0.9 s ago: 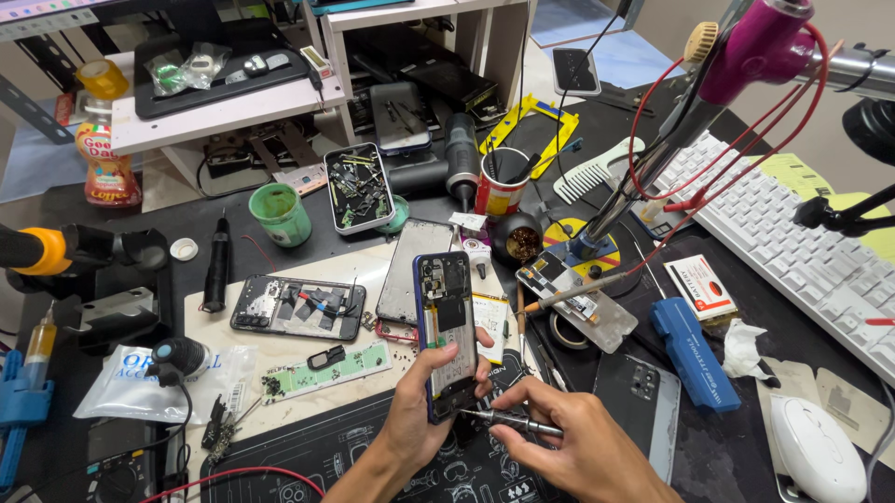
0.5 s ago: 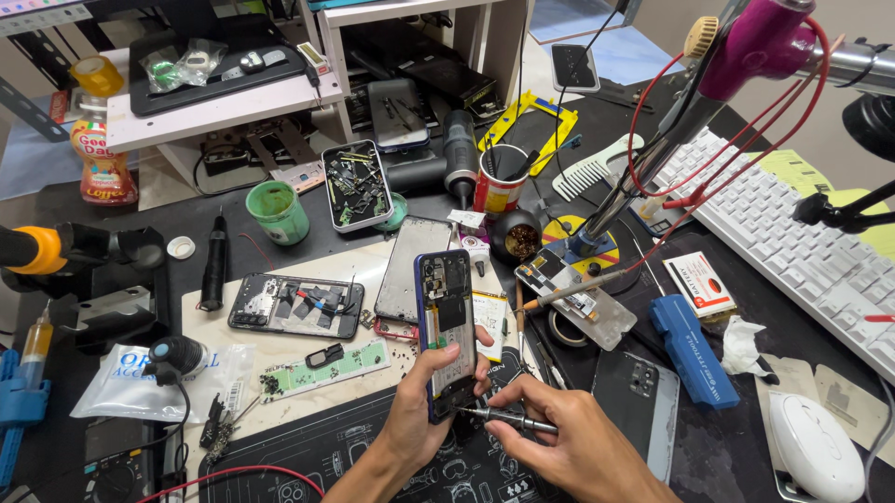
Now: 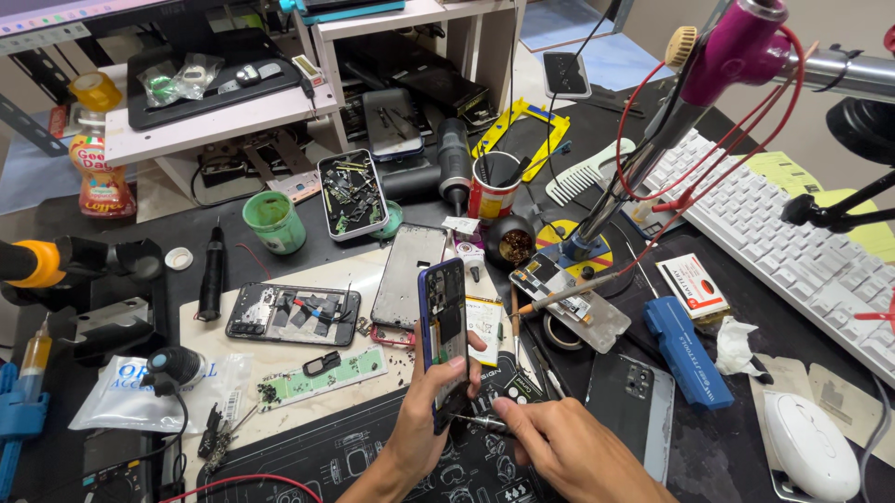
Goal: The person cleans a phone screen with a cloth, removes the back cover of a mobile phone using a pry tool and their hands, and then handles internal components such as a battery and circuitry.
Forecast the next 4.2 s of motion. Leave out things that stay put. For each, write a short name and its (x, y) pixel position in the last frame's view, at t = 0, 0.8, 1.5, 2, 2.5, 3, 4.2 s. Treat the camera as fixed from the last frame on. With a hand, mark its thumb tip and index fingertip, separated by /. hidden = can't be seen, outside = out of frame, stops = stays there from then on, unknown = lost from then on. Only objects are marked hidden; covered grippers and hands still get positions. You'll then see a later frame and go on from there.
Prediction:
blue phone with its back cover off: (445, 344) (444, 347) (437, 346) (434, 344) (437, 341) (430, 338) (63, 259)
left hand: (458, 362)/(466, 332) (457, 362)/(455, 320) (450, 357)/(454, 332) (446, 356)/(447, 322) (451, 353)/(458, 330) (445, 351)/(449, 320) (82, 256)/(121, 246)
right hand: (502, 407)/(520, 450) (496, 416)/(510, 429) (491, 427)/(498, 400) (479, 424)/(490, 396) (476, 447)/(494, 386) (479, 423)/(494, 414) (305, 391)/(313, 374)

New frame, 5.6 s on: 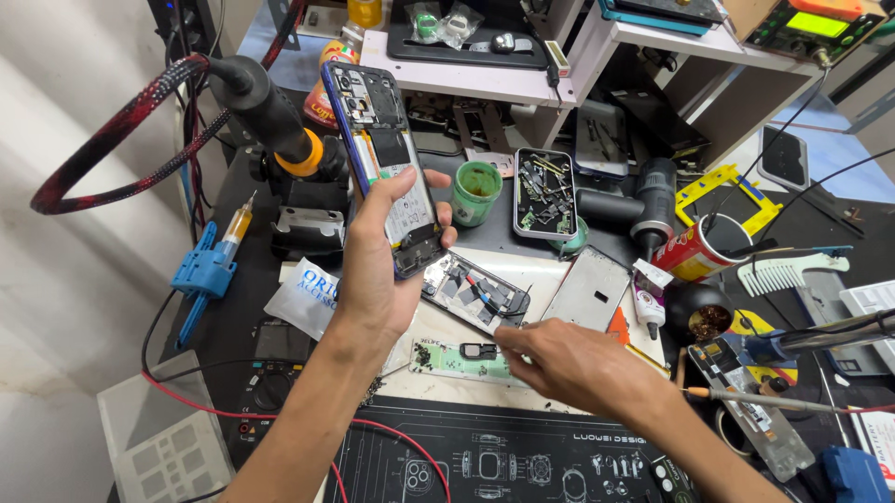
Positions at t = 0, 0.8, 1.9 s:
right hand: (506, 358)/(514, 349) (478, 379)/(477, 359) (506, 403)/(474, 359)

